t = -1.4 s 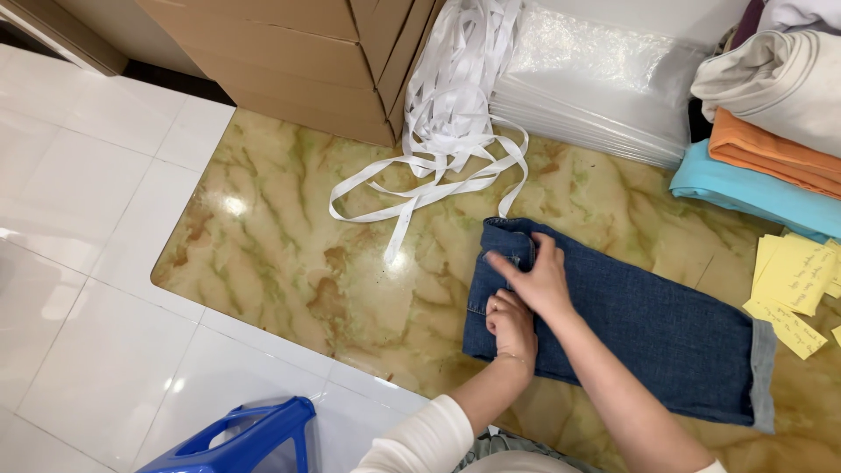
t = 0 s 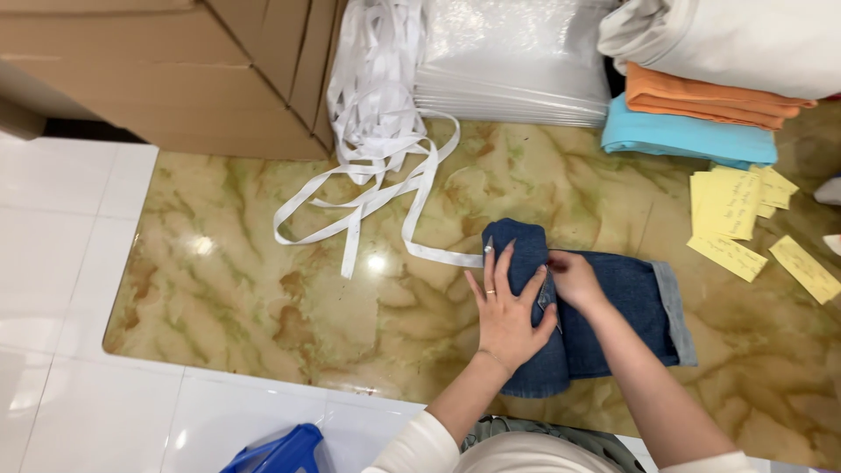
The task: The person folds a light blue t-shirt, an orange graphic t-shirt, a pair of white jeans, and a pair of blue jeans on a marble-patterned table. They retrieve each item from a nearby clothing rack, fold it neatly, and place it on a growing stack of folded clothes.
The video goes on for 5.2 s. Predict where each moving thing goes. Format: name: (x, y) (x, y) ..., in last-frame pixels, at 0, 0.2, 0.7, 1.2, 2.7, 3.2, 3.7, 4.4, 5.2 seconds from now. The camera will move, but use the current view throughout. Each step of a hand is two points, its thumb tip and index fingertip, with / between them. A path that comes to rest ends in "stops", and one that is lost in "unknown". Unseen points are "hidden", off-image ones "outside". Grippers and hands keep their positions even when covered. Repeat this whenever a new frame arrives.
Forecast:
blue jeans: (568, 313) (571, 316) (572, 313) (586, 310) (617, 315) (659, 258) outside outside outside
left hand: (550, 308)/(546, 271) (566, 314)/(565, 272) (517, 286)/(517, 264) (576, 326)/(561, 321) (624, 318)/(595, 309) (721, 248)/(689, 200) (703, 50)/outside (477, 306)/(480, 286) (387, 336)/(352, 309)
right hand: (542, 263)/(539, 261) (582, 277)/(581, 278) (550, 336)/(557, 310) (607, 309)/(577, 316) (670, 324)/(681, 332) (666, 281)/(656, 265) outside/(754, 7) (603, 264)/(592, 258) (484, 291)/(494, 258)

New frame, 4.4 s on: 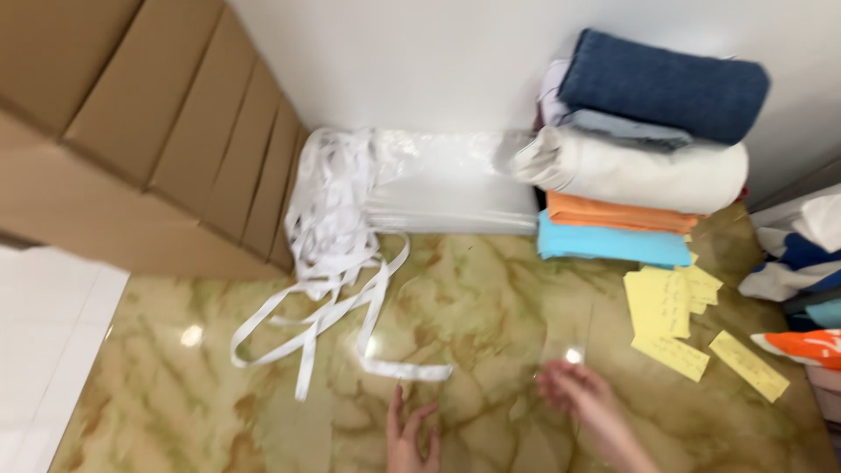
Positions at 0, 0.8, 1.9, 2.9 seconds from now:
bundle of white ribbon: (332, 217) (332, 217) (342, 199) (302, 198)
clear plastic bag: (451, 173) (451, 173) (447, 177) (519, 206)
left hand: (434, 425)/(435, 402) (346, 462)/(309, 433) (331, 163)/(311, 152) (356, 210)/(361, 200)
right hand: (554, 372)/(546, 364) (442, 406)/(450, 369) (380, 139)/(374, 115) (475, 120)/(475, 115)

